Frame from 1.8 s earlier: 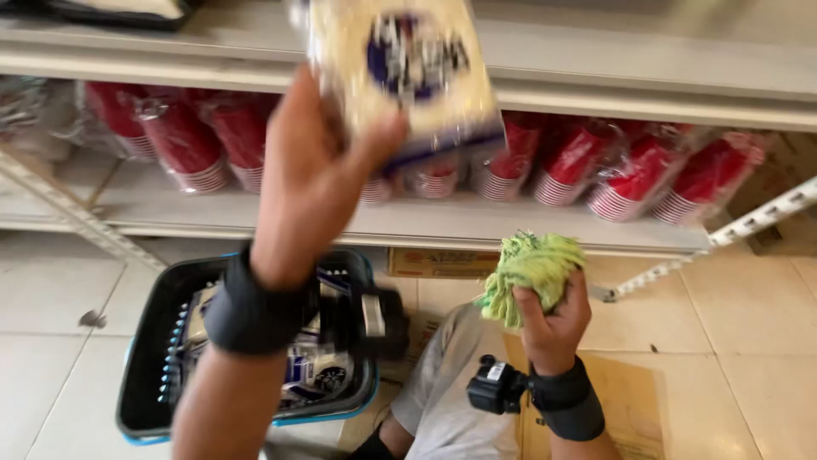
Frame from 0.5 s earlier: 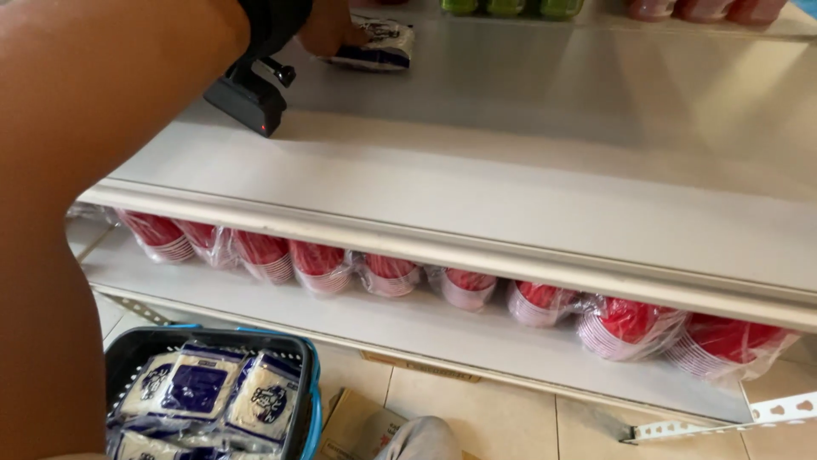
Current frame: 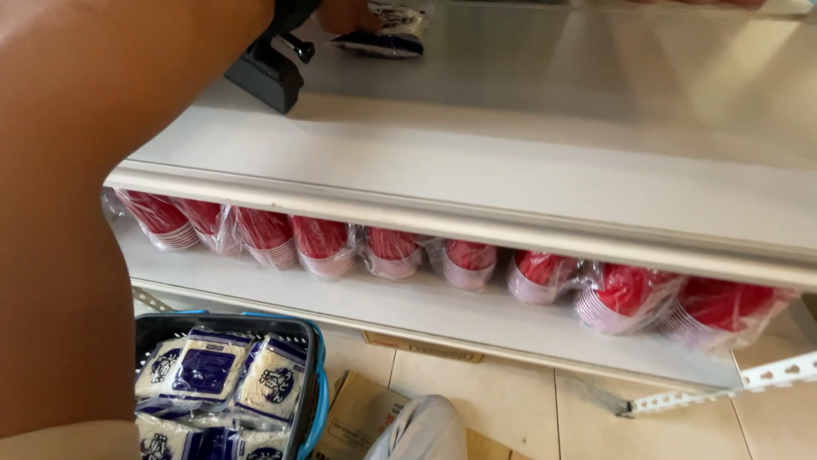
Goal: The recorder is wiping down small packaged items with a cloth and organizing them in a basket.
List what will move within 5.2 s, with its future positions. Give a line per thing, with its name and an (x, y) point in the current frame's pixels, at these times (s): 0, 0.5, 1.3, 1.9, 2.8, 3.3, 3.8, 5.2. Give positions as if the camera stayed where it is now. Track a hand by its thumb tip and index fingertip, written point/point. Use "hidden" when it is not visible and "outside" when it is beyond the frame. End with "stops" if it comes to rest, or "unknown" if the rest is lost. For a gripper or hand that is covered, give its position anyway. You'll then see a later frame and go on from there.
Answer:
green cleaning cloth: hidden outside (379, 431) outside outside (334, 441) (400, 404) (379, 231)
white and purple noodle packet: (272, 381) (279, 373) (292, 358) (283, 405) (257, 436) outside (378, 443) (428, 147)

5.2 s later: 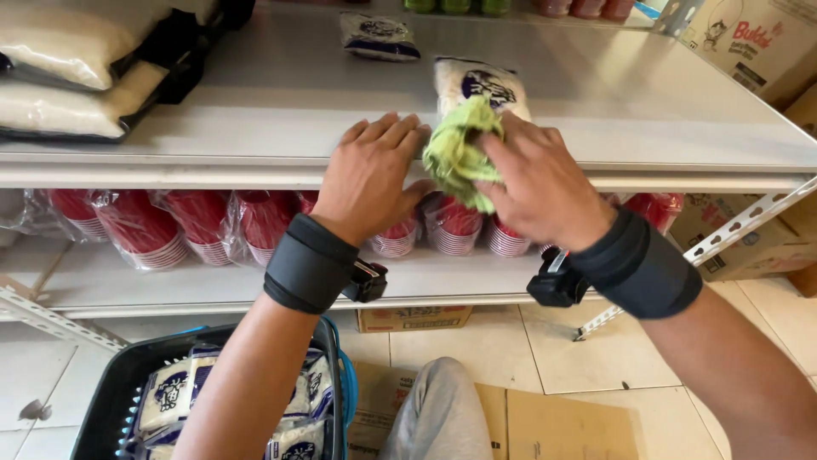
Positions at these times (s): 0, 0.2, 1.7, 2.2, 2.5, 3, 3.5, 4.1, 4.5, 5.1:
green cleaning cloth: (461, 151) (467, 150) hidden (450, 312) (427, 320) (330, 383) (313, 426) (329, 412) (328, 427) (396, 365)
white and purple noodle packet: (208, 377) (208, 377) (185, 372) (107, 391) (179, 406) (269, 401) (248, 405) (240, 437) (249, 418) (241, 431)
left hand: (424, 185)/(421, 126) (427, 184)/(422, 125) (260, 354)/(244, 341) (85, 386)/(92, 378) outside/(162, 419) (322, 432)/(327, 381) (260, 427)/(308, 381) (300, 436)/(328, 380) (315, 431)/(322, 385) (266, 435)/(299, 385)
right hand: (475, 187)/(476, 150) (489, 184)/(489, 139) unknown

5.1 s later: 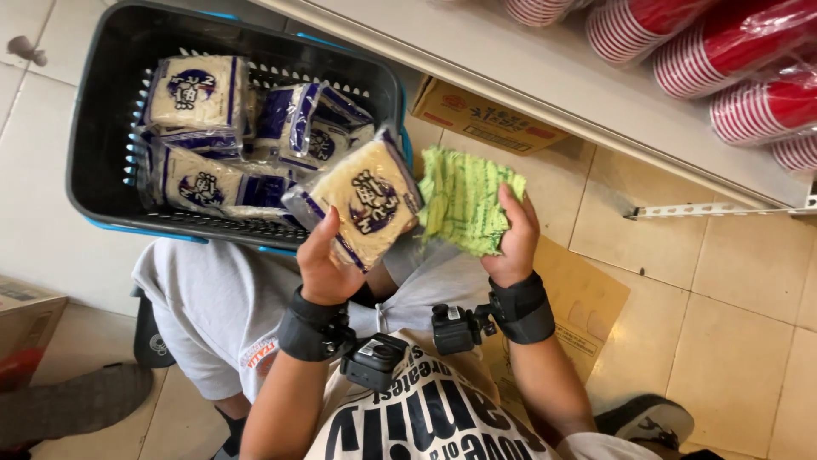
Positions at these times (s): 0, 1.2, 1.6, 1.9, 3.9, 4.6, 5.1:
green cleaning cloth: (466, 199) (398, 262) (376, 263) (415, 191) (749, 180) (513, 237) (481, 198)
white and purple noodle packet: (364, 202) (392, 199) (419, 212) (392, 253) hidden hidden hidden
white and purple noodle packet: (288, 118) (288, 118) (288, 118) (288, 118) (296, 107) (267, 83) (386, 201)
left hand: (334, 208)/(373, 172) (369, 193)/(400, 181) (352, 182)/(425, 171) (347, 195)/(409, 189) (330, 135)/(330, 125) (261, 79)/(236, 10) (384, 217)/(368, 166)
right hand: (507, 192)/(499, 172) (403, 270)/(418, 247) (386, 308)/(372, 282) (398, 241)/(400, 192) (761, 182)/(740, 143) (546, 244)/(536, 222) (562, 188)/(502, 165)

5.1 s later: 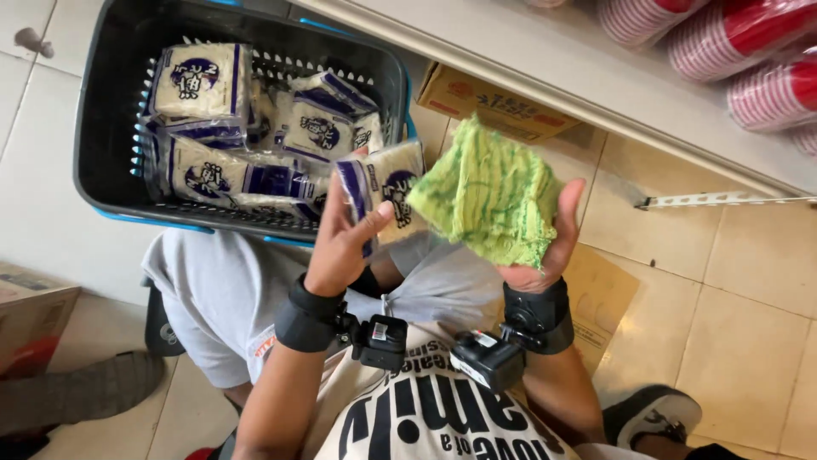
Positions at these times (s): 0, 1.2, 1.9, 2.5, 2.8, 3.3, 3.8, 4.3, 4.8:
green cleaning cloth: (488, 192) (424, 206) (522, 193) (412, 204) (426, 169) (416, 172) (446, 214) (384, 238) (419, 206)
white and purple noodle packet: (387, 195) (385, 222) (384, 214) (375, 216) (392, 233) (372, 232) (376, 220) (353, 214) (357, 238)
left hand: (385, 213)/(369, 158) (391, 219)/(391, 173) (351, 207)/(379, 171) (331, 208)/(407, 173) (309, 217)/(400, 182) (337, 212)/(381, 173) (327, 199)/(357, 185) (327, 189)/(401, 173) (321, 196)/(387, 185)
right hand: (574, 181)/(510, 156) (392, 264)/(422, 208) (546, 206)/(538, 168) (389, 249)/(385, 204) (405, 218)/(408, 170) (399, 229)/(401, 187) (433, 214)/(429, 181) (383, 291)/(371, 267) (398, 272)/(399, 242)

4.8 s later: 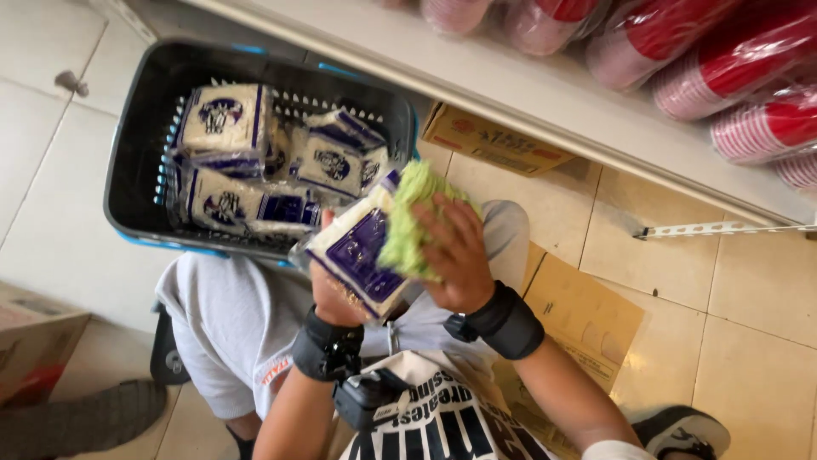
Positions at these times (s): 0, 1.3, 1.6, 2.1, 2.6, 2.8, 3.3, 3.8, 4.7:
green cleaning cloth: (419, 220) hidden (568, 267) (497, 253) (451, 280) (481, 269) (505, 222) (415, 193) (410, 229)
white and purple noodle packet: (345, 128) (345, 128) (359, 118) (359, 121) (360, 116) (349, 93) (349, 189) (379, 220) (380, 201)
left hand: (327, 212)/(388, 202) (371, 151)/(362, 137) (346, 119)/(331, 100) (357, 128)/(332, 98) (352, 119)/(328, 108) (334, 91)/(338, 61) (286, 184)/(322, 154) (355, 229)/(393, 202) (401, 241)/(401, 208)
right hand: (400, 282)/(400, 253) outside (611, 259)/(590, 239) (543, 247)/(521, 234) (492, 272)/(476, 254) (570, 250)/(493, 227) (546, 228)/(526, 194) (387, 255)/(389, 213) (441, 233)/(466, 185)

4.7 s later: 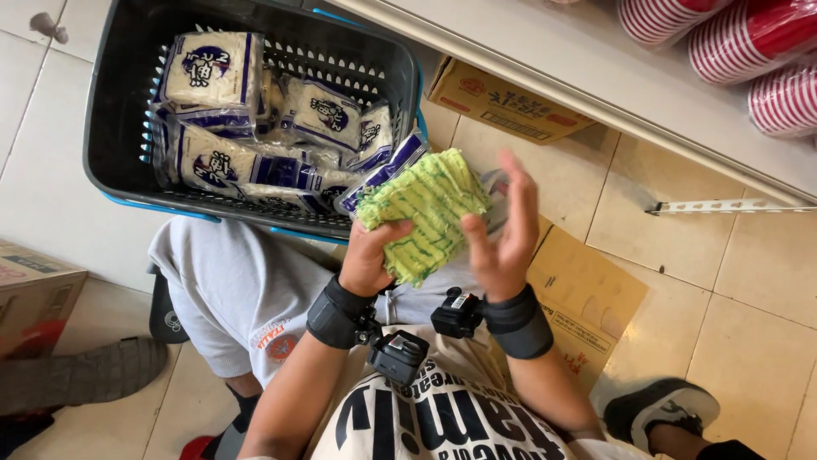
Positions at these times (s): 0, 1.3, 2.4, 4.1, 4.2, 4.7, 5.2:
green cleaning cloth: (421, 212) (434, 192) (472, 182) (531, 201) (481, 209) (452, 221) (445, 195)
white and purple noodle packet: (389, 181) (406, 235) (419, 218) hidden hidden hidden hidden
white and purple noodle packet: (283, 198) (283, 198) (283, 198) (291, 190) (301, 183) (365, 288) (410, 283)
left hand: (411, 225)/(412, 189) (358, 198)/(417, 193) (403, 211)/(421, 204) (293, 191)/(295, 183) (291, 185)/(298, 181) (347, 200)/(360, 181) (396, 194)/(410, 182)
right hand: (456, 221)/(486, 167) (421, 229)/(432, 205) (448, 215)/(463, 167) (569, 211)/(562, 180) (515, 235)/(497, 192) (452, 260)/(448, 214) (505, 234)/(457, 171)

